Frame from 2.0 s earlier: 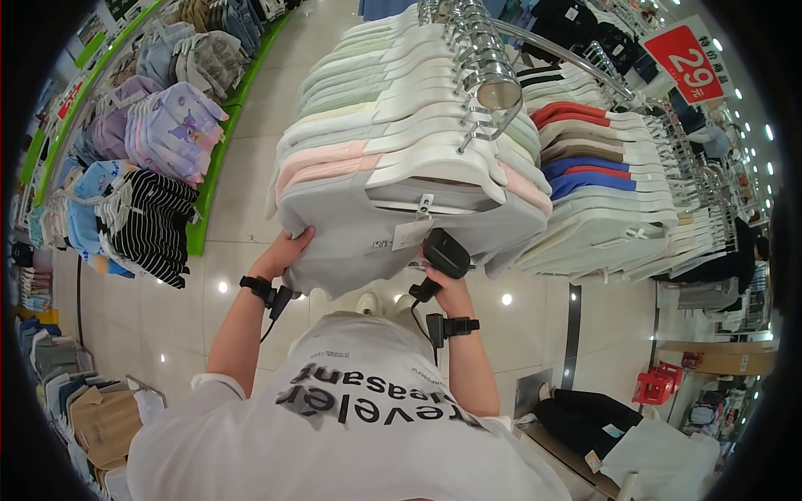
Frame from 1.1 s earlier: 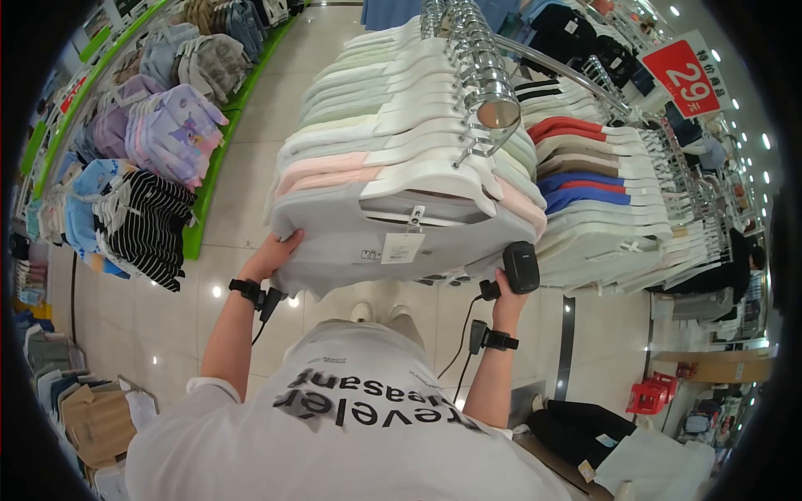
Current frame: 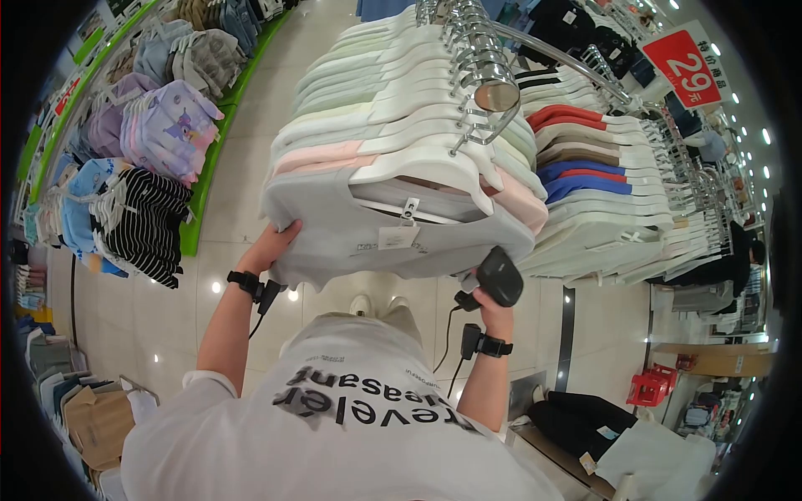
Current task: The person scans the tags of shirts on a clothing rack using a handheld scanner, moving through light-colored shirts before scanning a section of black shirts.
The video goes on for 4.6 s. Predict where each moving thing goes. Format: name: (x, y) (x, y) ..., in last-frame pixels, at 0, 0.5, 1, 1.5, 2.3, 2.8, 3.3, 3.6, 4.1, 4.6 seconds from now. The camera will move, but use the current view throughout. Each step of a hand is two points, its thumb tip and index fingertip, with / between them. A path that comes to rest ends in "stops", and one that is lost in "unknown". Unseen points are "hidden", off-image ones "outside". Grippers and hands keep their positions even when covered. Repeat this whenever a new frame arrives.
black handheld barcode scanner: (499, 277) (457, 276) (494, 282) (485, 281) (495, 280) (511, 281) (503, 275) (479, 280) (476, 270) (470, 259)
left hand: (301, 221)/(298, 217) (302, 218)/(302, 212) (286, 211)/(285, 204) (287, 219)/(289, 220) (286, 250)/(288, 249) (267, 254)/(267, 252) (239, 231)/(239, 229) (256, 201)/(251, 186) (333, 207)/(315, 160) (331, 213)/(317, 168)
right hand: (472, 292)/(481, 265) (438, 293)/(444, 279) (476, 294)/(484, 279) (466, 292)/(477, 278) (478, 287)/(488, 276) (491, 290)/(500, 283) (477, 286)/(487, 271) (448, 292)/(456, 275) (444, 291)/(451, 270) (442, 286)/(443, 244)

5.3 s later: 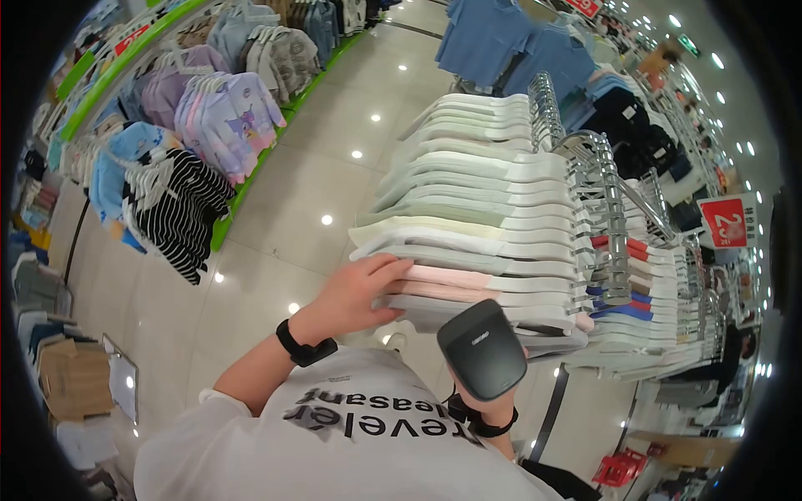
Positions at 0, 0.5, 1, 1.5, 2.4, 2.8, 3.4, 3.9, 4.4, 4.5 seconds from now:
black handheld barcode scanner: (481, 349) (467, 297) (482, 252) (495, 228) (425, 111) (456, 80) (489, 79) (486, 75) (498, 73) (504, 74)
left hand: (397, 311)/(412, 264) (328, 251)/(336, 232) (361, 166)/(371, 151) (443, 147)/(456, 135) (389, 84)/(394, 85) (413, 73)/(417, 73) (466, 62)/(469, 64) (486, 62)/(489, 65) (507, 65)/(509, 69) (513, 68)/(515, 71)
right hand: (445, 361)/(471, 324) (428, 303)/(462, 279) (434, 269)/(454, 225) (449, 223)/(465, 216) (394, 107)/(413, 109) (435, 75)/(446, 78) (473, 71)/(487, 79) (476, 67)/(490, 79) (492, 67)/(497, 76) (498, 68)/(503, 76)

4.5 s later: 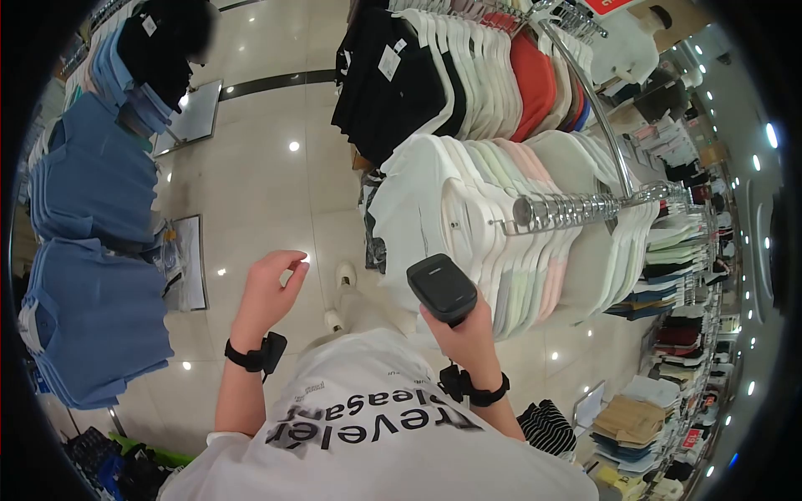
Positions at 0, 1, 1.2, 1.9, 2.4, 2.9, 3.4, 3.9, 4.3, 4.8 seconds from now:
black handheld barcode scanner: (441, 289) (440, 172) (443, 160) (445, 127) (469, 125) (468, 111) (476, 103) (482, 113) (481, 117) (485, 119)
left hand: (304, 266)/(302, 257) (345, 85)/(342, 86) (357, 62)/(355, 64) (419, 14)/outside (447, 16)/(440, 6) (436, 20)/(449, 11) (445, 18)/(453, 14) (445, 20)/(451, 15) (446, 18)/(440, 21) (443, 22)/(450, 16)
right hand: (425, 308)/(442, 289) (421, 185)/(457, 162) (419, 169)/(462, 153) (421, 125)/(460, 126) (447, 119)/(475, 124) (447, 102)/(470, 112) (457, 93)/(473, 104) (463, 102)/(476, 113) (462, 105)/(474, 116) (469, 108)/(471, 114)

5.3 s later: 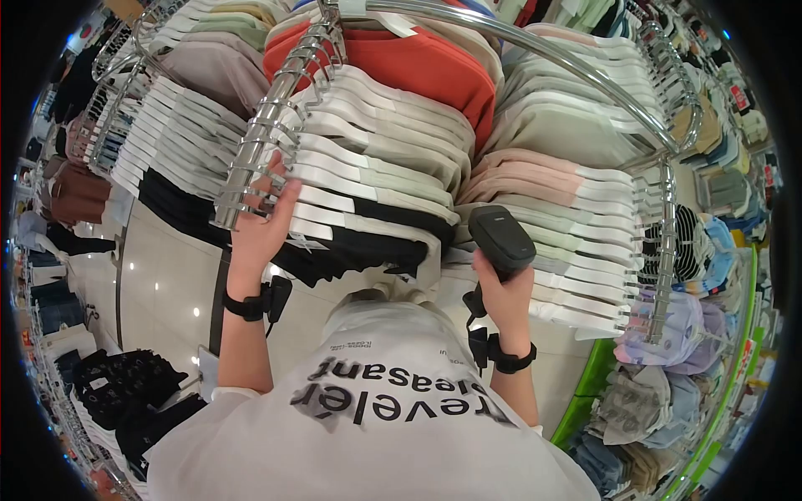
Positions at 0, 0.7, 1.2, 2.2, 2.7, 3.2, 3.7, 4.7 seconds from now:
black handheld barcode scanner: (501, 242) (482, 226) (458, 219) (450, 235) (456, 240) (460, 237) (455, 235) (444, 232)
left hand: (297, 188)/(279, 159) (313, 205)/(280, 158) (312, 206)/(281, 158) (309, 206)/(283, 160) (308, 204)/(283, 160) (308, 205)/(279, 160) (307, 206)/(278, 159) (311, 207)/(264, 185)
right hand: (476, 256)/(482, 245) (461, 236)/(466, 228) (437, 232)/(437, 216) (429, 250)/(428, 240) (435, 256)/(436, 246) (438, 250)/(437, 246) unknown

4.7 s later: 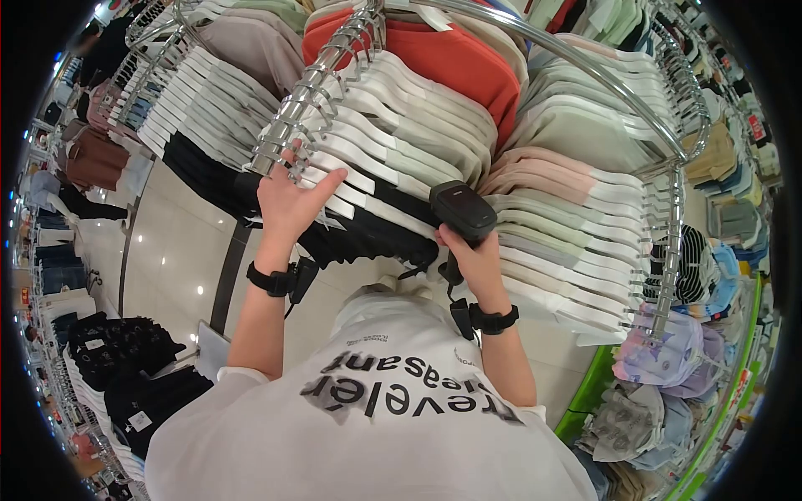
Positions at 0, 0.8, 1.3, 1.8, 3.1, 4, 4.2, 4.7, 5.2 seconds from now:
black handheld barcode scanner: (462, 213) (476, 178) (469, 197) (450, 226) (477, 154) (478, 197) (502, 216) (518, 247) (568, 275)
off-white shirt on a white hanger: (403, 219) (391, 253) (395, 243) (396, 221) (393, 252) (401, 226) (415, 212) stops
black shirt on a white hanger: (409, 204) (405, 192) (405, 197) (400, 203) (402, 237) (412, 215) (425, 201) stops
left hand: (339, 174)/(295, 151) (329, 193)/(297, 142) (332, 188)/(300, 135) (336, 166)/(301, 139) (330, 173)/(306, 145) (335, 166)/(304, 133) (336, 165)/(304, 135) (339, 166)/(307, 139) (337, 159)/(303, 139)
right hand: (441, 228)/(444, 221) (458, 188)/(456, 183) (449, 210)/(451, 205) (431, 245)/(438, 228) (460, 164)/(461, 159) (453, 212)/(456, 206) (477, 231)/(482, 216) (490, 257)/(495, 246) (539, 277)/(546, 268)

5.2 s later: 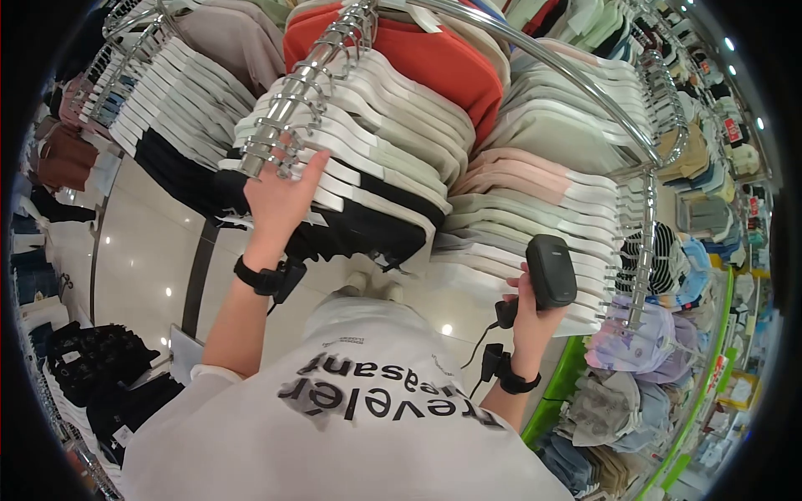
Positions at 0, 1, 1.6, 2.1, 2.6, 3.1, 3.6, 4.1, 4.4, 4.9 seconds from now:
black handheld barcode scanner: (550, 272) (599, 303) stops
left hand: (322, 158)/(286, 136) (319, 156)/(282, 137) (321, 156)/(287, 135) (320, 156)/(286, 139) (322, 155)/(286, 140) (317, 157)/(271, 144) (311, 154)/(272, 149) (305, 153)/(270, 147) (304, 154)/(270, 148) (302, 160)/(266, 152)
right hand: (523, 274)/(529, 266) (575, 306)/(605, 294) (574, 302)/(596, 282) (572, 301)/(601, 283) (572, 301)/(606, 283) (574, 300)/(599, 282) (577, 301)/(593, 287) (574, 301)/(608, 282) (575, 301)/(594, 285) (578, 300)/(599, 284)

